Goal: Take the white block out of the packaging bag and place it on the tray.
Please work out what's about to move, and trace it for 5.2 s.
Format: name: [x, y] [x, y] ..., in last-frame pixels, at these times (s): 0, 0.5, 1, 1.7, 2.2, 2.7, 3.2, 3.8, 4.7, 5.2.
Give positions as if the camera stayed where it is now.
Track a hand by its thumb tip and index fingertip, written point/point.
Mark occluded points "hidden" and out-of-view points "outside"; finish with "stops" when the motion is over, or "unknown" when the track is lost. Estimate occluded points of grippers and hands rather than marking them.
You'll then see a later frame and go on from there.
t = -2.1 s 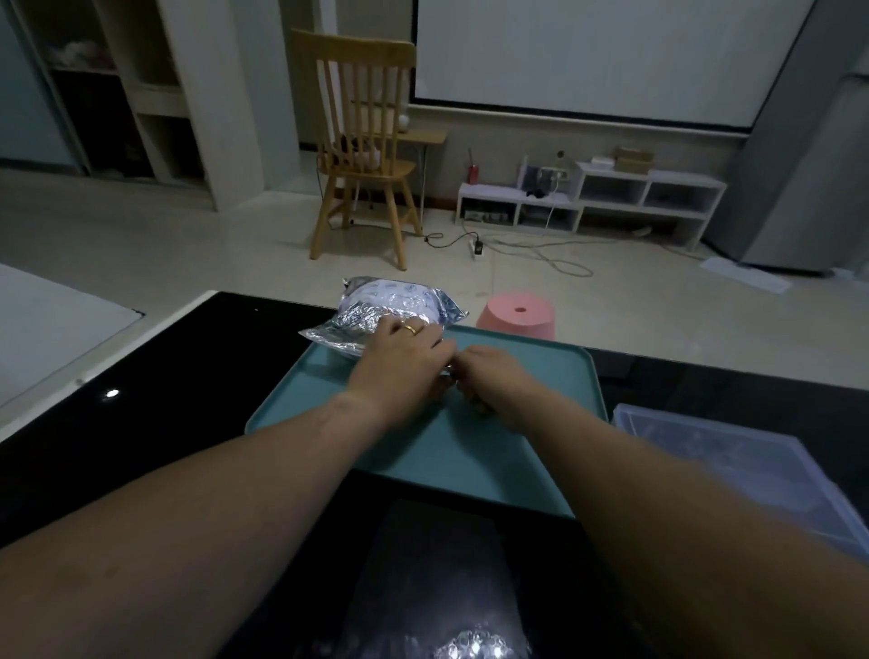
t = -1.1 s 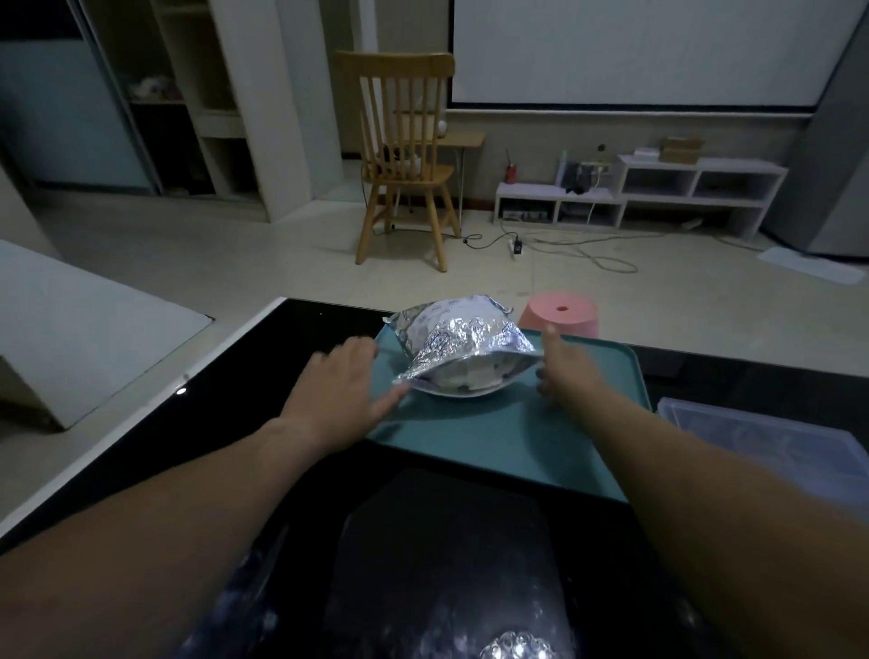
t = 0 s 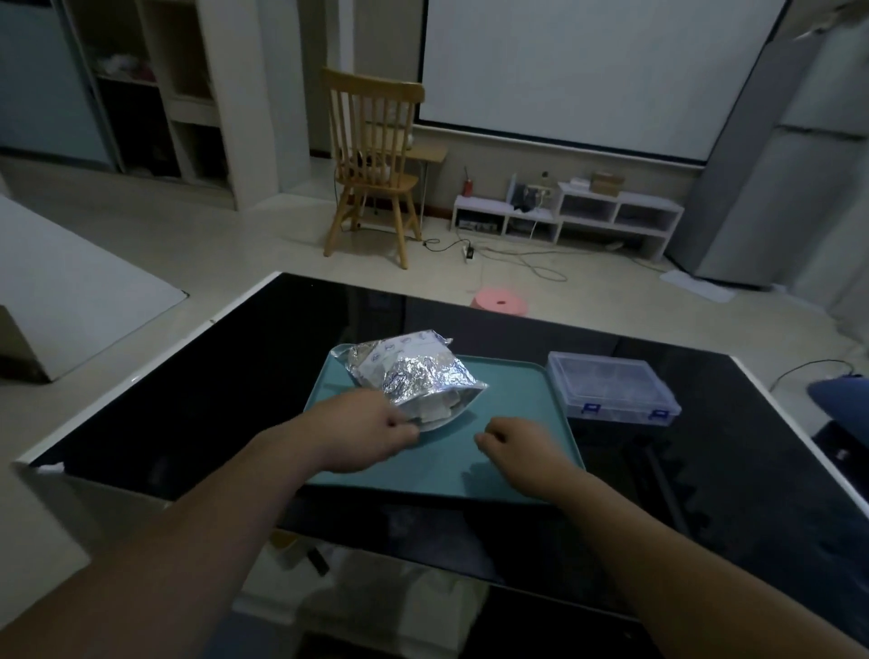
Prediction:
silver foil packaging bag: [410, 375] [429, 368] [434, 386] [443, 399] [400, 393] [396, 379] [401, 377] [418, 359] [385, 366] [379, 386]
handful of white square pads: hidden hidden hidden hidden [487, 379] [487, 394] [535, 427] stops
left hand: [415, 431]/[385, 449] [416, 362]/[428, 336] [415, 348]/[391, 350] [425, 350]/[438, 367] [369, 345]/[372, 367] [375, 330]/[360, 350] [379, 328]/[365, 347] [401, 316]/[385, 328] [369, 318]/[359, 324] [365, 335]/[370, 333]
right hand: [478, 434]/[490, 454] [460, 386]/[452, 377] [443, 399]/[457, 381] [446, 407]/[437, 405] [467, 391]/[479, 367] [468, 399]/[505, 353] [506, 388]/[514, 348] [446, 388]/[454, 338] [443, 388]/[443, 371] [474, 395]/[465, 355]

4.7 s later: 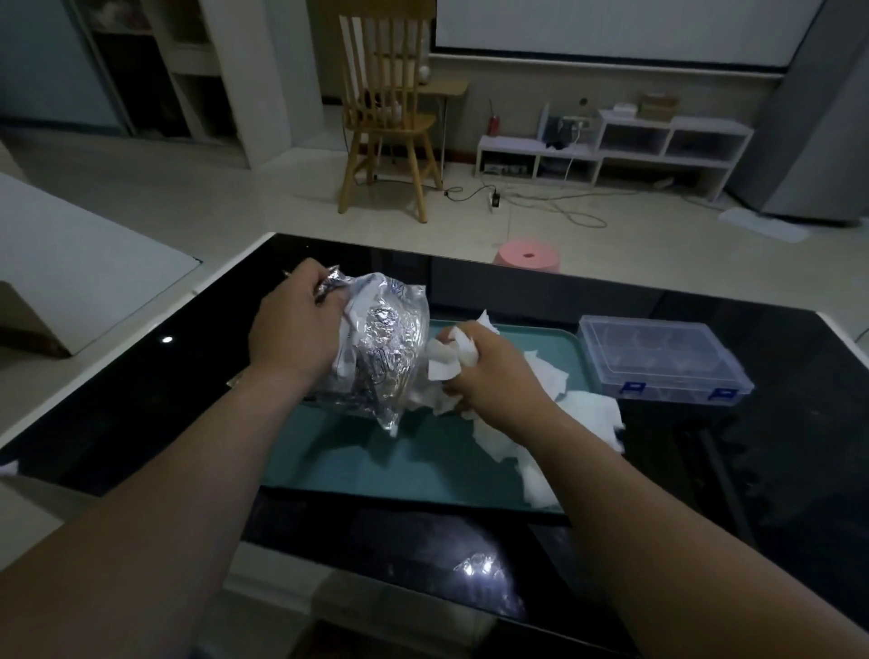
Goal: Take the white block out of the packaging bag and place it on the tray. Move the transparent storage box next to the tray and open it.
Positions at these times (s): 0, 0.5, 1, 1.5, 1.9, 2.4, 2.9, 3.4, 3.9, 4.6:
silver foil packaging bag: [373, 342] [369, 365] [326, 357] stops
transparent storage box: [663, 360] [663, 360] [663, 360] [663, 360] [662, 359] [685, 366] [685, 410] [718, 455] [711, 455] [708, 453]
handful of white square pads: [451, 360] [452, 374] [473, 372] stops
left hand: [345, 286]/[334, 294] [343, 307]/[352, 304] [438, 338]/[431, 298] [646, 482]/[647, 435] [668, 489]/[639, 441] [639, 397]/[627, 366] [646, 412]/[608, 395] [672, 479]/[624, 408] [648, 495]/[623, 395] [646, 460]/[614, 384]
right hand: [441, 370]/[441, 348] [481, 377]/[471, 326] [509, 352]/[495, 334] [686, 362]/[674, 354] [709, 373]/[709, 352] [739, 385]/[731, 389] [751, 432]/[751, 422] [757, 506]/[779, 462] [757, 509]/[762, 459] [750, 480]/[752, 453]

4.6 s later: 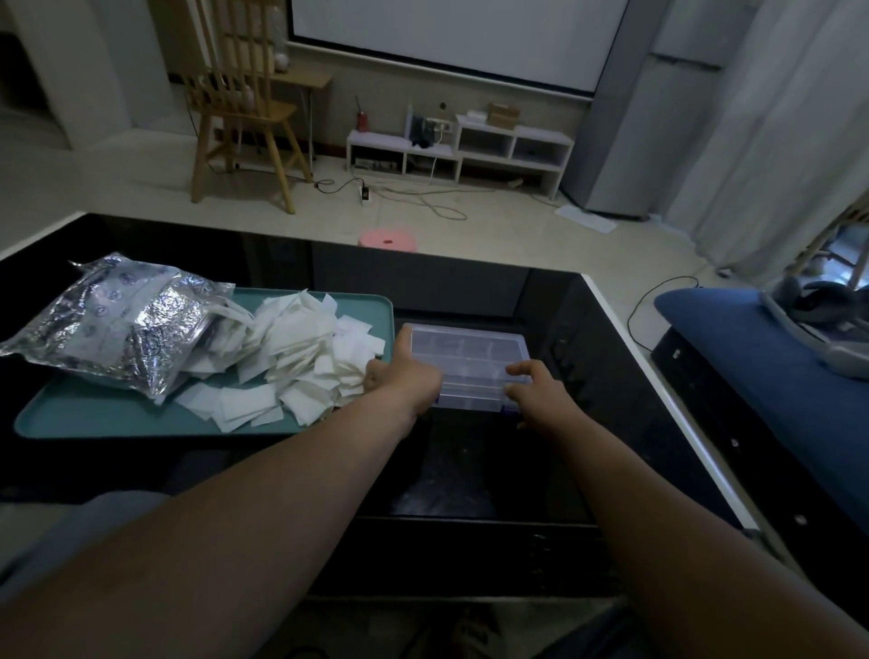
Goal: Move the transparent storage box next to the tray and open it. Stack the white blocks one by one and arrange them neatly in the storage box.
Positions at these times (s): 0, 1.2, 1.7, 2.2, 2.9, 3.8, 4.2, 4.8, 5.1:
transparent storage box: [467, 368] [474, 343] [470, 362] [469, 357] [446, 340] stops
small stack of white square pads: hidden hidden hidden hidden hidden [344, 352] [374, 306] [304, 333] [296, 320]
left hand: [423, 380]/[404, 326] [440, 323]/[401, 307] [468, 389]/[460, 352] [463, 264]/[445, 249] [294, 278]/[313, 266] [297, 333]/[311, 320] [334, 304]/[330, 295] [312, 298]/[336, 314] [301, 294]/[332, 306]
right hand: [503, 387]/[507, 369] [526, 310]/[535, 324] [534, 351]/[526, 375] [522, 373]/[534, 369] [410, 317]/[413, 339] [354, 350]/[360, 362] [390, 309]/[387, 315] [288, 356]/[306, 330] [294, 340]/[309, 318]

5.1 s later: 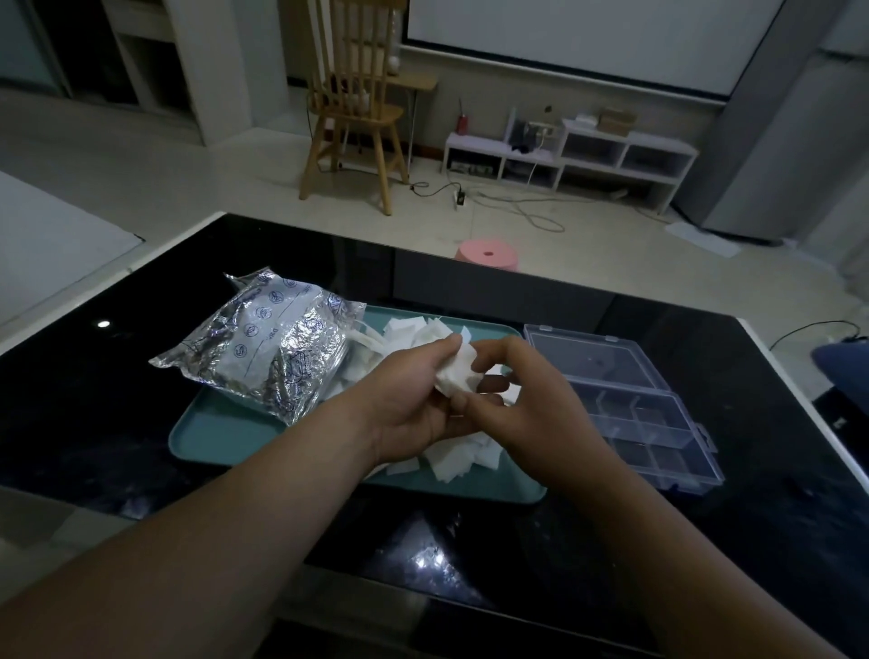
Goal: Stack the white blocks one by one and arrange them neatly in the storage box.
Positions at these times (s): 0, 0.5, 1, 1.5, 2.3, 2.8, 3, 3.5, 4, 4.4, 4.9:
small stack of white square pads: [458, 371] [456, 385] [410, 368] [422, 385] [432, 393] [461, 400] [477, 392] [487, 382] [466, 390] [462, 394] [463, 411]
left hand: [461, 338]/[500, 360] [468, 325]/[501, 359] [430, 338]/[430, 334] [442, 354]/[452, 361] [457, 354]/[445, 347] [491, 363]/[483, 373] [492, 359]/[487, 371] [498, 390]/[503, 345] [480, 353]/[486, 359] [479, 339]/[506, 372] [483, 340]/[518, 385]
right hand: [457, 396]/[474, 371] [448, 415]/[470, 379] [511, 378]/[510, 380] [494, 395]/[501, 415] [486, 425]/[501, 409] [523, 370]/[521, 389] [490, 377]/[492, 395] [497, 387]/[484, 404] [465, 391]/[470, 390] [457, 431]/[479, 393] [446, 449]/[476, 404]

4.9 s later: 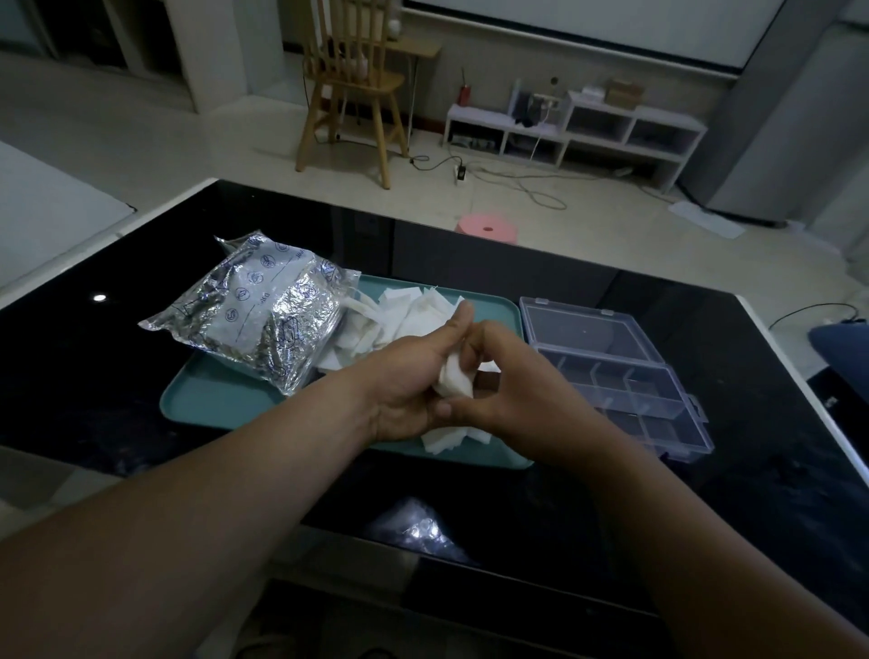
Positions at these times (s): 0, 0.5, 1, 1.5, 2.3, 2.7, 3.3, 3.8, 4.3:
small stack of white square pads: [455, 375] [475, 381] [483, 377] [479, 372] [490, 351] [551, 322] [568, 358] [558, 364] [555, 376]
left hand: [477, 304]/[511, 350] [479, 312]/[517, 358] [487, 313]/[523, 355] [485, 311]/[519, 344] [480, 346]/[502, 329] [553, 326]/[549, 294] [538, 368]/[537, 366] [546, 372]/[548, 358] [484, 298]/[502, 289]
right hand: [437, 412]/[468, 369] [466, 409]/[491, 375] [454, 411]/[487, 374] [460, 404]/[490, 368] [505, 338]/[502, 363] [553, 339]/[565, 336] [573, 360]/[581, 352] [565, 366]/[565, 369] [575, 322]/[573, 332]

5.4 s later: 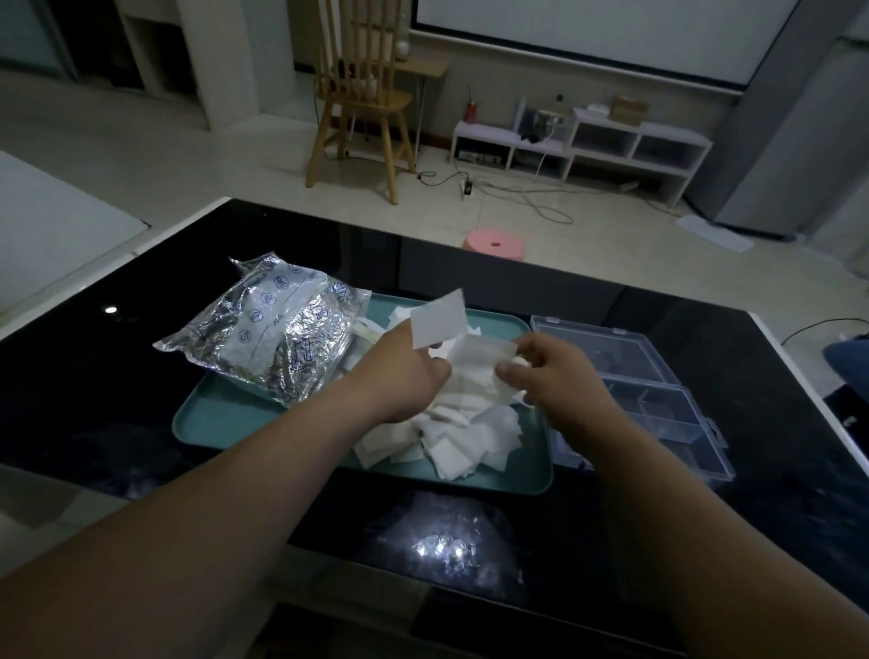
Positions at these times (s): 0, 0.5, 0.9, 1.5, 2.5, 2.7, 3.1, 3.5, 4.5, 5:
small stack of white square pads: [485, 361] [495, 357] [513, 340] [498, 357] [476, 366] [479, 390] [483, 394] [470, 377] [474, 363] [472, 386]
single white square pad: [439, 318] [499, 534] stops
left hand: [437, 357]/[444, 336] [467, 361]/[458, 345] [466, 354]/[457, 367] [500, 416]/[474, 378] [475, 346]/[488, 358] [483, 362]/[500, 373] [487, 366]/[522, 374] [464, 328]/[501, 363] [473, 309]/[509, 346] [490, 330]/[514, 355]
right hand: [502, 365]/[504, 362] [502, 374]/[509, 374] [514, 363]/[524, 362] [499, 379]/[503, 367] [490, 373]/[489, 377] [493, 362]/[504, 326] [484, 377]/[488, 356] [464, 394]/[463, 352] [480, 359]/[465, 337] [451, 436]/[475, 352]

